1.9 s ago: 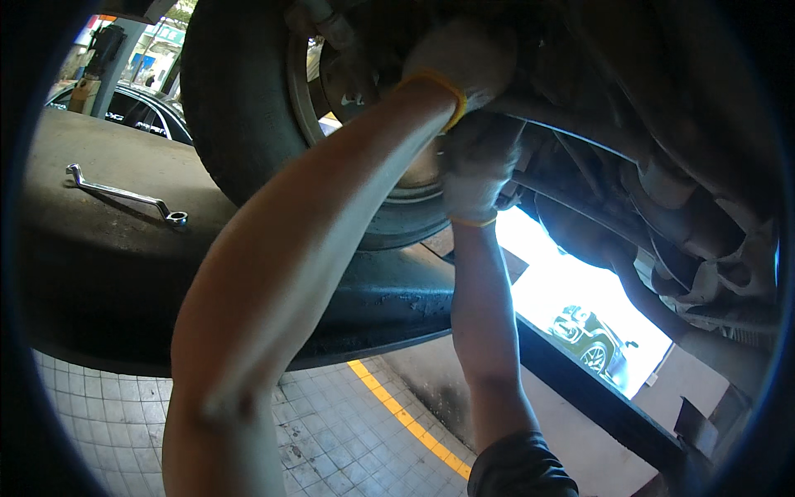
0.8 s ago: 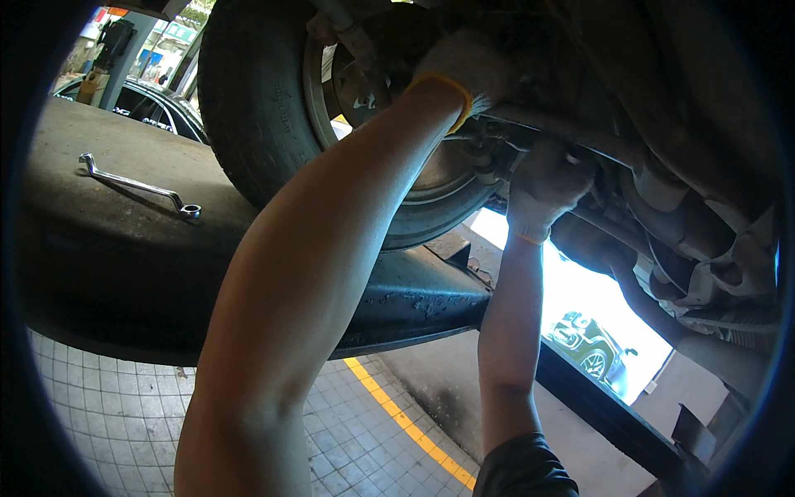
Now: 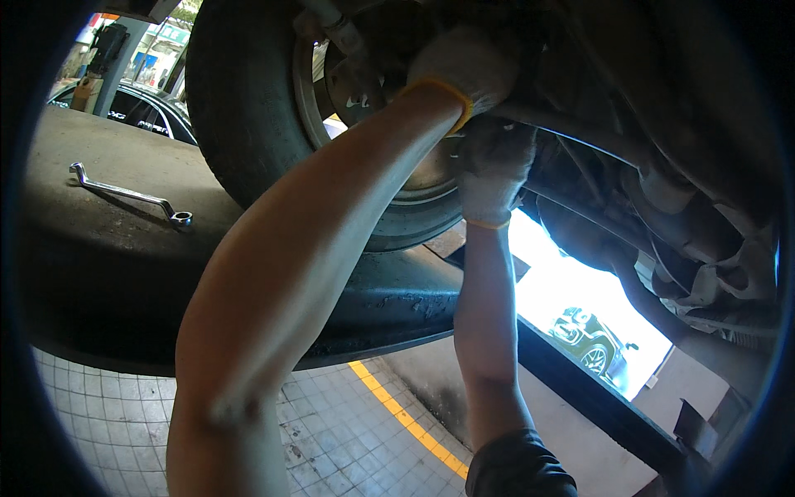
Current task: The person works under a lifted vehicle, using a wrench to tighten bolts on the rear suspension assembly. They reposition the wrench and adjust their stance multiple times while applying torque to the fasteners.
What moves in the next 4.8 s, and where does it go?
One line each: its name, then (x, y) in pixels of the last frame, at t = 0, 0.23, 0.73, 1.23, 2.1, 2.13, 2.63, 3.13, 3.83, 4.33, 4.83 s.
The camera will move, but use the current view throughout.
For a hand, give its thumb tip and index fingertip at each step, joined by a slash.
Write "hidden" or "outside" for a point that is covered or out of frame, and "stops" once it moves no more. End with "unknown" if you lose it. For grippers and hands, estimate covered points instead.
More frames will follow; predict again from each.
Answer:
dark metal ring wrench: (504, 127) (492, 127) (572, 147) (575, 143) (502, 128) (503, 129) (533, 147) (560, 141) (544, 135) (506, 148) (588, 153)
left hand: (486, 71)/(476, 66) (496, 65)/(492, 52) (487, 66)/(480, 62) (485, 66)/(477, 63) (494, 59)/(494, 46) (496, 60)/(500, 43) (480, 70)/(472, 66) (482, 69)/(469, 70) (495, 63)/(487, 56) (493, 60)/(487, 55) (488, 61)/(477, 68)
right hand: (481, 112)/(492, 106) (467, 115)/(478, 107) (540, 125)/(557, 116) (543, 120)/(571, 108) (471, 123)/(472, 128) (468, 121)/(472, 126) (495, 134)/(516, 121) (528, 98)/(563, 107) (506, 108)/(522, 105) (484, 135)/(506, 123) (564, 122)/(586, 126)

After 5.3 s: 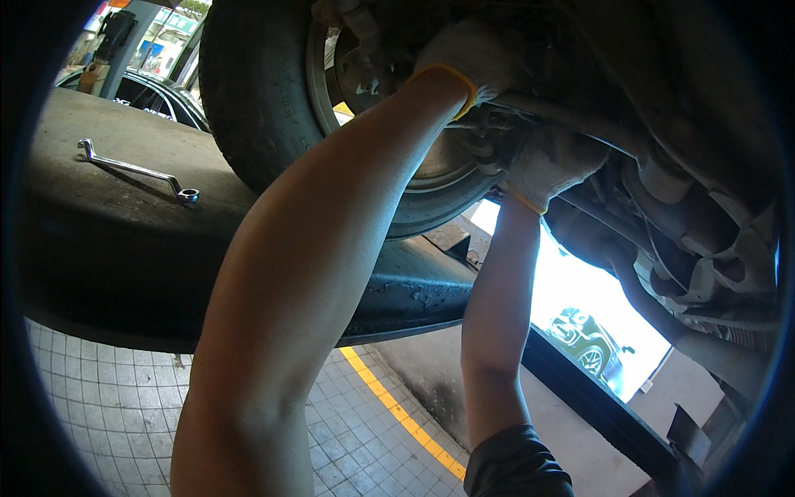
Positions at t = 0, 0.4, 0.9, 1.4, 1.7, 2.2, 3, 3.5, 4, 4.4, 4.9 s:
dark metal ring wrench: (569, 139) (563, 136) (556, 135) (567, 139) (498, 123) (572, 148) (577, 144) (572, 137) (519, 135) (577, 153) (566, 147)
left hand: (496, 65)/(481, 66) (499, 62)/(485, 65) (496, 62)/(484, 64) (498, 57)/(491, 52) (512, 53)/(517, 38) (485, 63)/(475, 65) (492, 59)/(481, 60) (496, 60)/(489, 55) (503, 61)/(503, 50) (492, 60)/(483, 60) (497, 58)/(491, 56)
right hand: (549, 100)/(570, 107) (548, 96)/(571, 100) (529, 106)/(535, 118) (537, 127)/(540, 125) (463, 124)/(467, 118) (541, 125)/(556, 131) (540, 119)/(566, 129) (528, 114)/(549, 107) (481, 134)/(497, 115) (547, 132)/(565, 126) (541, 117)/(563, 122)

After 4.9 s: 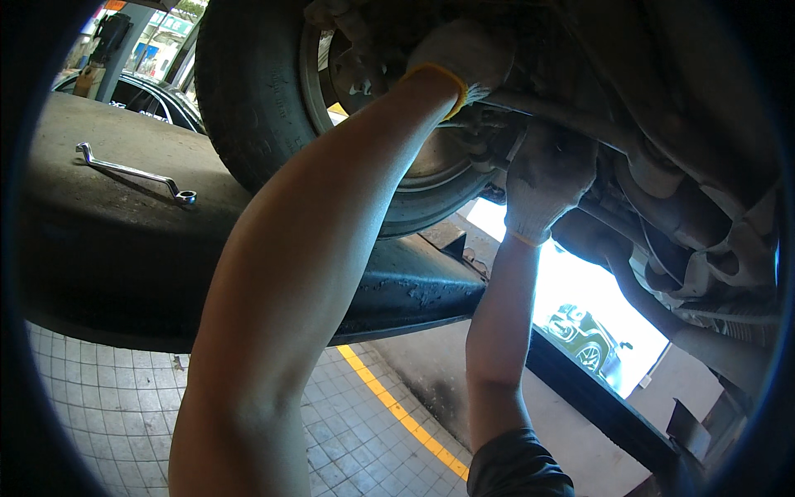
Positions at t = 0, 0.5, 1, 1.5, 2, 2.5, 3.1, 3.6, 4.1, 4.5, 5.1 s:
dark metal ring wrench: (558, 144) (570, 138) (477, 125) (511, 136) (539, 135) (543, 132) (566, 137) (546, 132) (526, 139) (566, 140) (568, 134)
left hand: (489, 57)/(483, 55) (494, 55)/(490, 50) (502, 55)/(499, 48) (520, 61)/(535, 43) (485, 58)/(488, 53) (482, 60)/(495, 59) (492, 59)/(512, 52) (497, 62)/(507, 48) (502, 55)/(500, 42) (498, 58)/(500, 39) (494, 59)/(492, 49)
right hand: (532, 115)/(555, 119) (543, 107)/(556, 114) (455, 109)/(473, 99) (481, 123)/(509, 107) (506, 127)/(523, 105) (520, 125)/(531, 117) (546, 110)/(556, 118) (511, 104)/(525, 101) (502, 119)/(513, 106) (547, 114)/(551, 127) (544, 103)/(552, 112)

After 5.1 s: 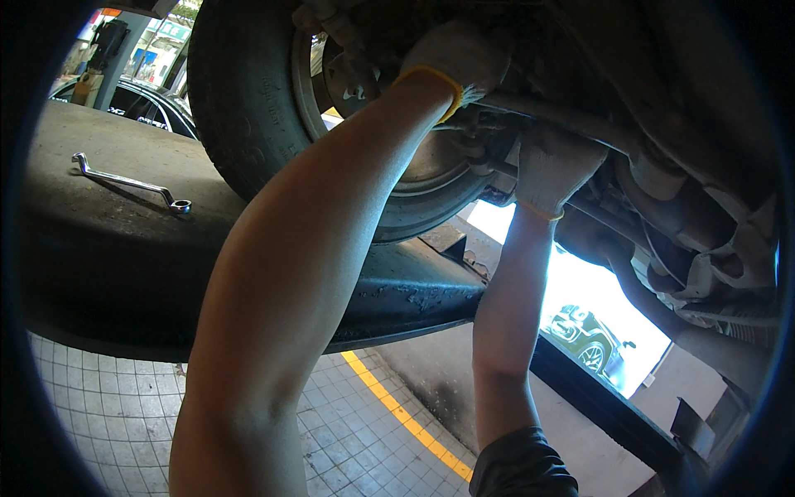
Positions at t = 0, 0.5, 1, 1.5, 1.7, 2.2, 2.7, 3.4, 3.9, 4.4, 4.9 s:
dark metal ring wrench: (566, 134) (483, 124) (534, 136) (541, 129) (564, 139) (563, 138) (487, 120) (560, 142) (574, 139) (572, 139) (502, 127)
left hand: (489, 59)/(487, 49) (502, 57)/(505, 40) (479, 65)/(487, 57) (494, 57)/(503, 46) (478, 67)/(475, 62) (482, 60)/(474, 60) (507, 53)/(512, 31) (513, 55)/(551, 38) (498, 61)/(504, 50) (474, 66)/(463, 67) (488, 62)/(484, 55)
right hand: (541, 103)/(549, 111) (455, 111)/(458, 103) (504, 119)/(515, 105) (502, 114)/(517, 102) (522, 118)/(557, 115) (547, 96)/(563, 106) (468, 103)/(487, 91) (527, 118)/(541, 117) (540, 109)/(559, 109) (537, 107)/(556, 107) (480, 104)/(484, 102)

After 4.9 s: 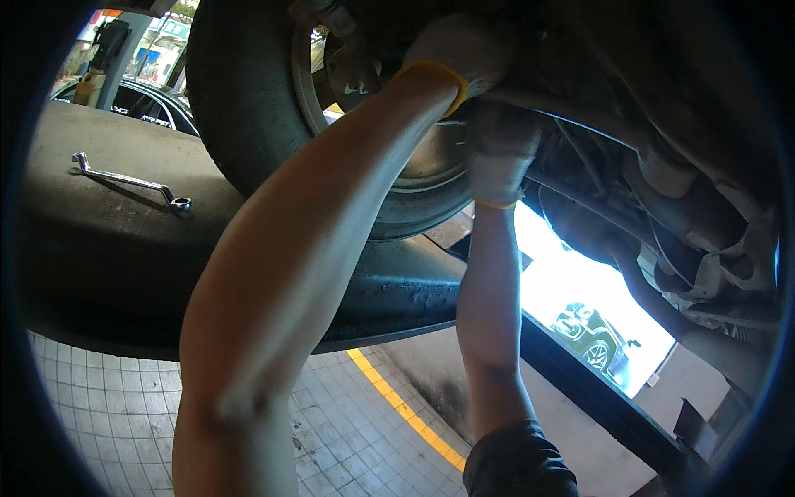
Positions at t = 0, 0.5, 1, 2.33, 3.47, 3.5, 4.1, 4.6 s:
dark metal ring wrench: (507, 122) (546, 133) (565, 130) (567, 134) (541, 139) (552, 142) (558, 128) (494, 118)
left hand: (493, 57)/(489, 49) (499, 51)/(501, 44) (489, 56)/(481, 56) (488, 53)/(510, 49) (505, 54)/(535, 35) (504, 53)/(535, 34) (481, 59)/(485, 57) (504, 55)/(516, 40)
right hand: (485, 99)/(488, 97) (509, 112)/(527, 105) (539, 85)/(575, 91) (538, 107)/(548, 112) (504, 111)/(531, 107) (517, 114)/(547, 113) (531, 84)/(563, 89) (475, 105)/(491, 96)

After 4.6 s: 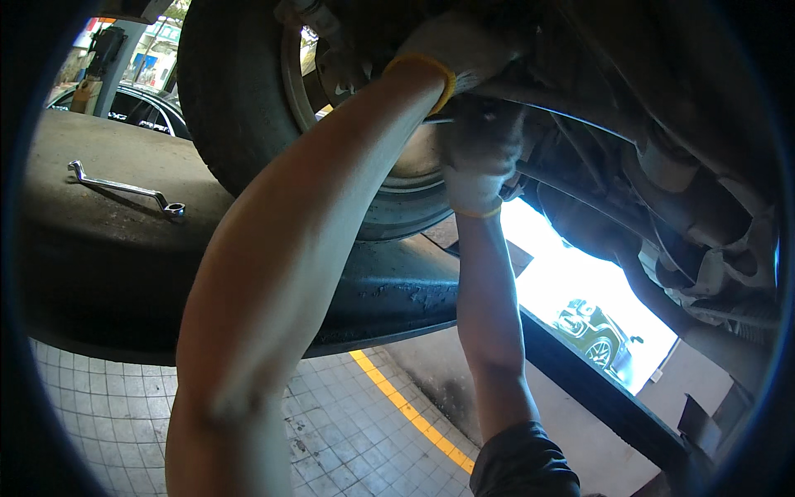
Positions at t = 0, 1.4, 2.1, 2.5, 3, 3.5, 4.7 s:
dark metal ring wrench: (489, 116) (579, 132) (528, 127) (587, 135) (570, 130) (493, 110) (568, 131)
left hand: (499, 51)/(510, 35) (512, 53)/(543, 39) (486, 50)/(507, 41) (492, 49)/(504, 43) (477, 59)/(472, 55) (494, 56)/(506, 34) (500, 55)/(513, 37)
right hand: (469, 103)/(485, 93) (548, 103)/(568, 95) (499, 107)/(513, 106) (568, 98)/(569, 113) (547, 87)/(565, 100) (467, 91)/(485, 85) (541, 105)/(540, 111)

